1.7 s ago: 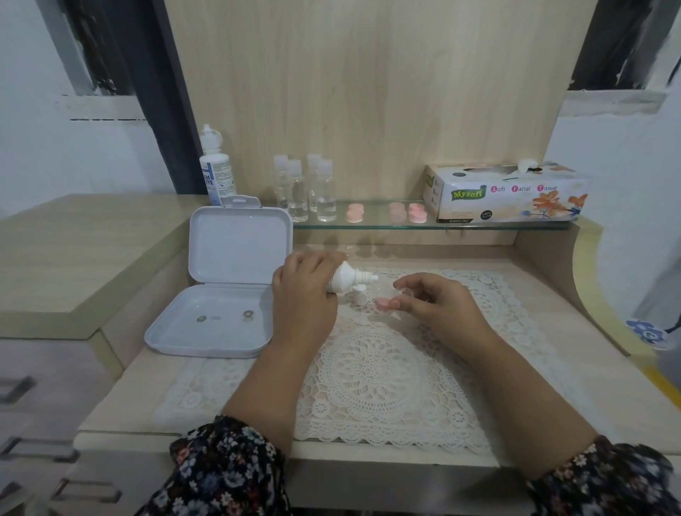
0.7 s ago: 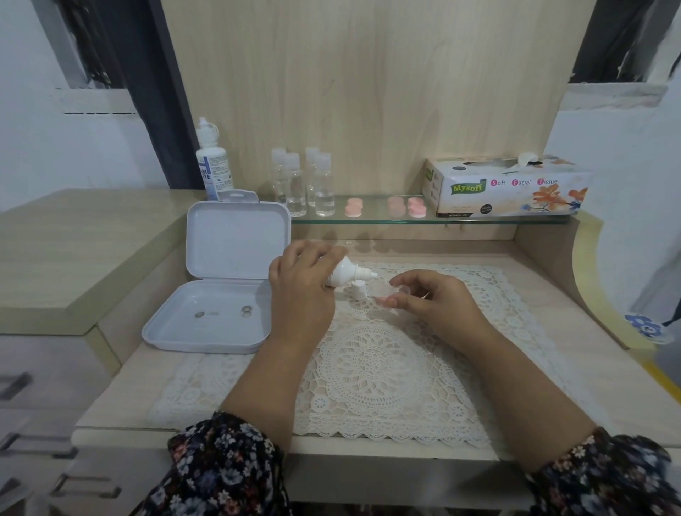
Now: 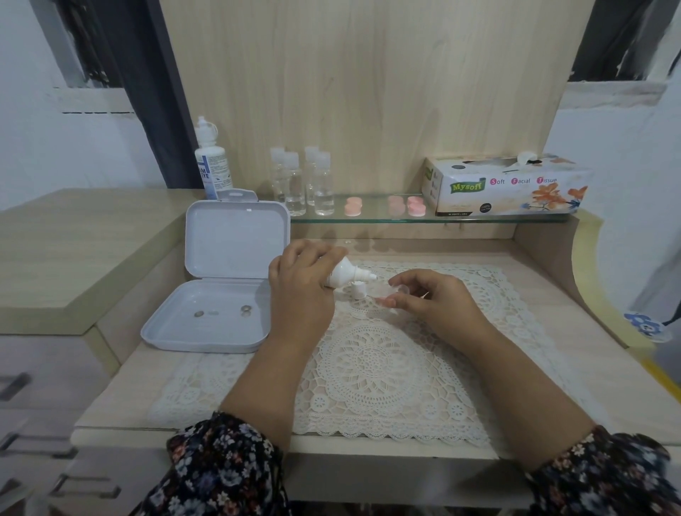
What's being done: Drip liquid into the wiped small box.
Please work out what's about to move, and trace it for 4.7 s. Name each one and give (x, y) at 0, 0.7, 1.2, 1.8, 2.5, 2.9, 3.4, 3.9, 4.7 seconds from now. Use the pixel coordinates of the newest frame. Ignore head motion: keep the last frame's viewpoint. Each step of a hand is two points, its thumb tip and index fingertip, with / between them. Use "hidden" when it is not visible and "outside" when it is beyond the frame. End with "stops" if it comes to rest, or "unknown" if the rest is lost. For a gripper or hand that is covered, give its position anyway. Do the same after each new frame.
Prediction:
small white dropper bottle: (338, 272) (338, 274) (338, 273) (337, 273) (339, 274) (341, 270) (356, 276) stops
left hand: (323, 286)/(343, 252) (324, 289)/(343, 254) (323, 289)/(343, 255) (331, 287)/(344, 255) (329, 288)/(343, 254) (334, 288)/(344, 251) (337, 291)/(358, 256) stops

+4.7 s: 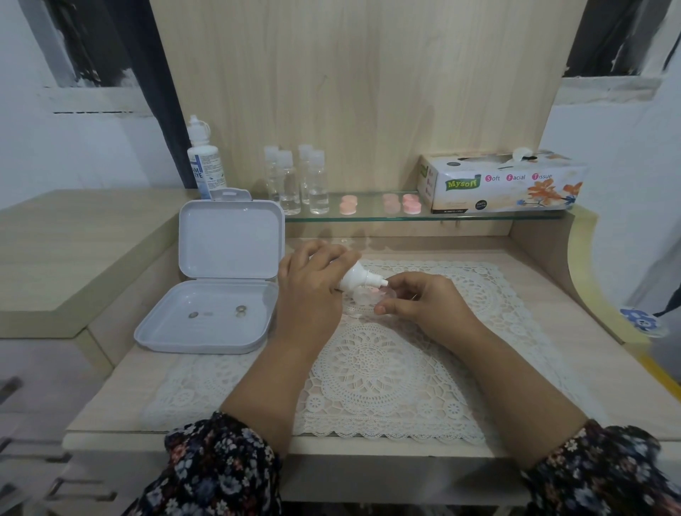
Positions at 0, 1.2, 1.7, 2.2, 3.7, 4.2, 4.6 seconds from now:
small white dropper bottle: (349, 275) (352, 273) (353, 274) (352, 275) (352, 276) (346, 273) (333, 272)
left hand: (331, 285)/(353, 254) (328, 288)/(354, 253) (329, 288)/(354, 254) (327, 288)/(354, 254) (329, 286)/(355, 255) (327, 289)/(348, 253) (310, 290)/(335, 251)
right hand: (372, 310)/(377, 289) (373, 309)/(377, 293) (372, 309)/(377, 291) (372, 310)/(377, 289) (372, 309)/(378, 289) (375, 306)/(381, 286) (381, 298)/(389, 279)

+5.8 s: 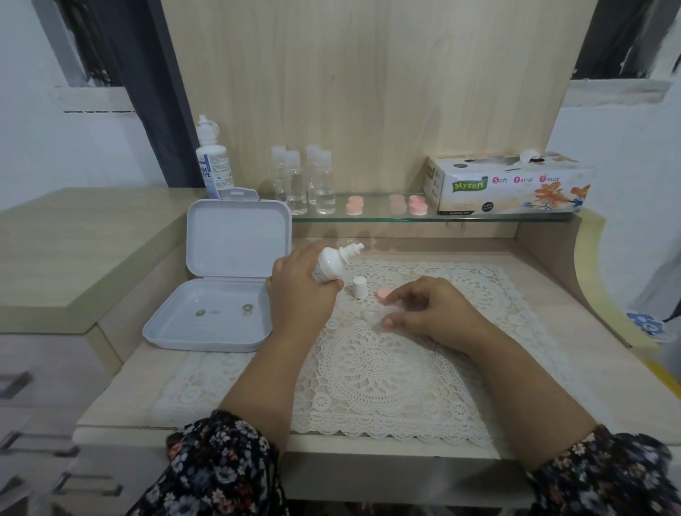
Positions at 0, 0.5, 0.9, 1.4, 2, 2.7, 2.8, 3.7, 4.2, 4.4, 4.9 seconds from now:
small white dropper bottle: (329, 265) (334, 265) (335, 266) (345, 274) (347, 274) (328, 264) stops
white bottle cap: (360, 287) (360, 287) (381, 260) (377, 262) (375, 263) (324, 234) stops
pink lens case lid: (383, 294) (383, 294) (383, 294) (383, 294) (383, 294) (383, 294) (383, 294) (390, 296) (368, 297) (371, 299) (379, 305)
left hand: (341, 282)/(332, 243) (348, 279)/(334, 242) (346, 280)/(333, 243) (352, 289)/(342, 249) (356, 290)/(347, 250) (354, 271)/(324, 248) (352, 269)/(322, 247) (347, 309)/(383, 280) (361, 298)/(368, 288) (366, 298)/(378, 284) (383, 306)/(396, 288)
right hand: (377, 321)/(383, 300) (369, 279)/(367, 260) (377, 259)/(376, 256) (387, 269)/(382, 248) (385, 259)/(383, 268) (386, 307)/(395, 301) (382, 320)/(391, 303) (393, 326)/(397, 310) stops

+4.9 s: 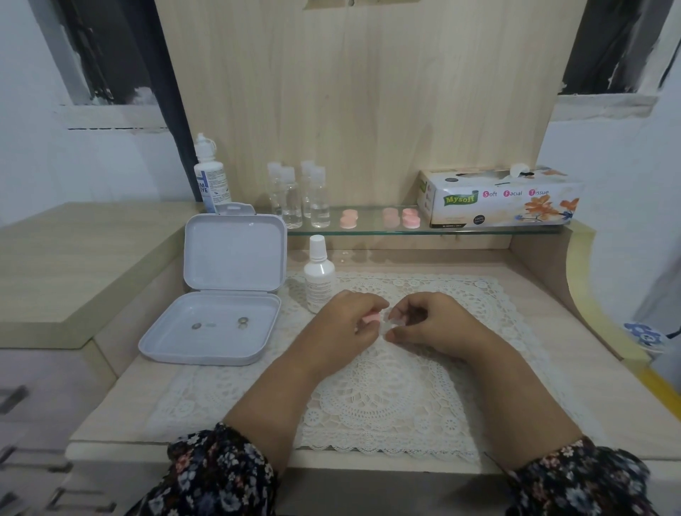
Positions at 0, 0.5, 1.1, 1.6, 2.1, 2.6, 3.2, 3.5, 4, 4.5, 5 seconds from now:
pink lens case lid: hidden hidden hidden hidden hidden (406, 307) (395, 316) stops
left hand: (376, 319)/(389, 300) (385, 323)/(389, 304) (377, 324)/(391, 297) (387, 328)/(390, 293) (381, 323)/(380, 312) (383, 319)/(379, 312) stops
right hand: (384, 338)/(391, 322) (385, 338)/(391, 323) (384, 337)/(391, 322) (384, 336)/(390, 322) (384, 338)/(389, 322) (405, 308)/(395, 287) (393, 319)/(385, 295) (389, 320)/(382, 298) (386, 320)/(380, 311) (385, 326)/(382, 310) (387, 322)/(376, 298)

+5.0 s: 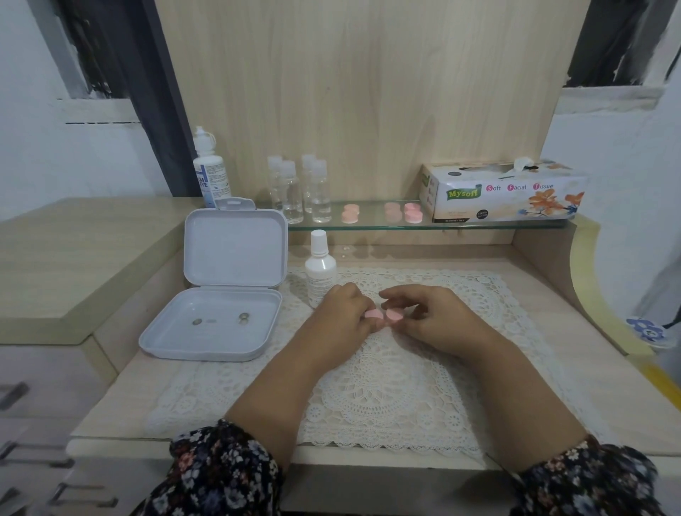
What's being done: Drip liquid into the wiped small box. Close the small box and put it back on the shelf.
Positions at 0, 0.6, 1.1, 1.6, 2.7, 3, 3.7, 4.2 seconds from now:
clear contact lens case base: (384, 318) (383, 317) (384, 318) (384, 317) (383, 316) (381, 315) (377, 218) (370, 214)
pink lens case lid: (373, 314) (373, 314) (373, 314) (374, 313) (372, 311) (370, 308) (375, 210) (369, 205)
pink lens case lid: (394, 314) (394, 311) (393, 315) (395, 313) (393, 313) (391, 315) (379, 223) (371, 214)
left hand: (384, 313)/(378, 306) (385, 313)/(376, 304) (384, 312)/(379, 303) (383, 313)/(376, 305) (379, 310)/(372, 304) (371, 310)/(361, 316) (350, 300)/(344, 315) (351, 297)/(344, 312)
right hand: (389, 318)/(378, 293) (386, 319)/(385, 288) (390, 316)/(378, 288) (383, 324)/(385, 281) (390, 322)/(383, 301) (385, 321)/(383, 312) (376, 221)/(385, 214) (365, 210)/(373, 205)

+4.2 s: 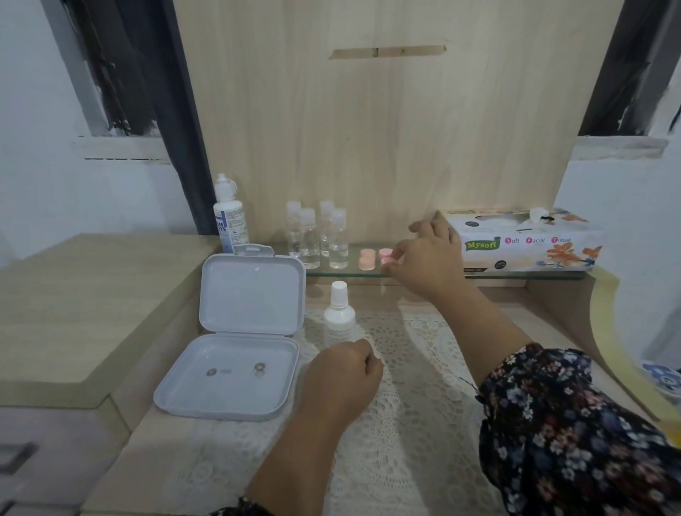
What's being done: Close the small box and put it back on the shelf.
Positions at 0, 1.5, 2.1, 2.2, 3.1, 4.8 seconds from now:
translucent pale pink lens case: (410, 259) (410, 259) (410, 259) (410, 259) (409, 258) (401, 367)
left hand: (370, 350)/(363, 364) (364, 372)/(375, 353) (363, 367)/(375, 348) (363, 367)/(376, 349) (361, 368)/(374, 348) (369, 365)/(375, 355)
right hand: (383, 258)/(390, 251) (413, 358)/(405, 338) (410, 353)/(402, 334) (411, 353)/(402, 334) (410, 259)/(424, 260) (403, 378)/(405, 352)

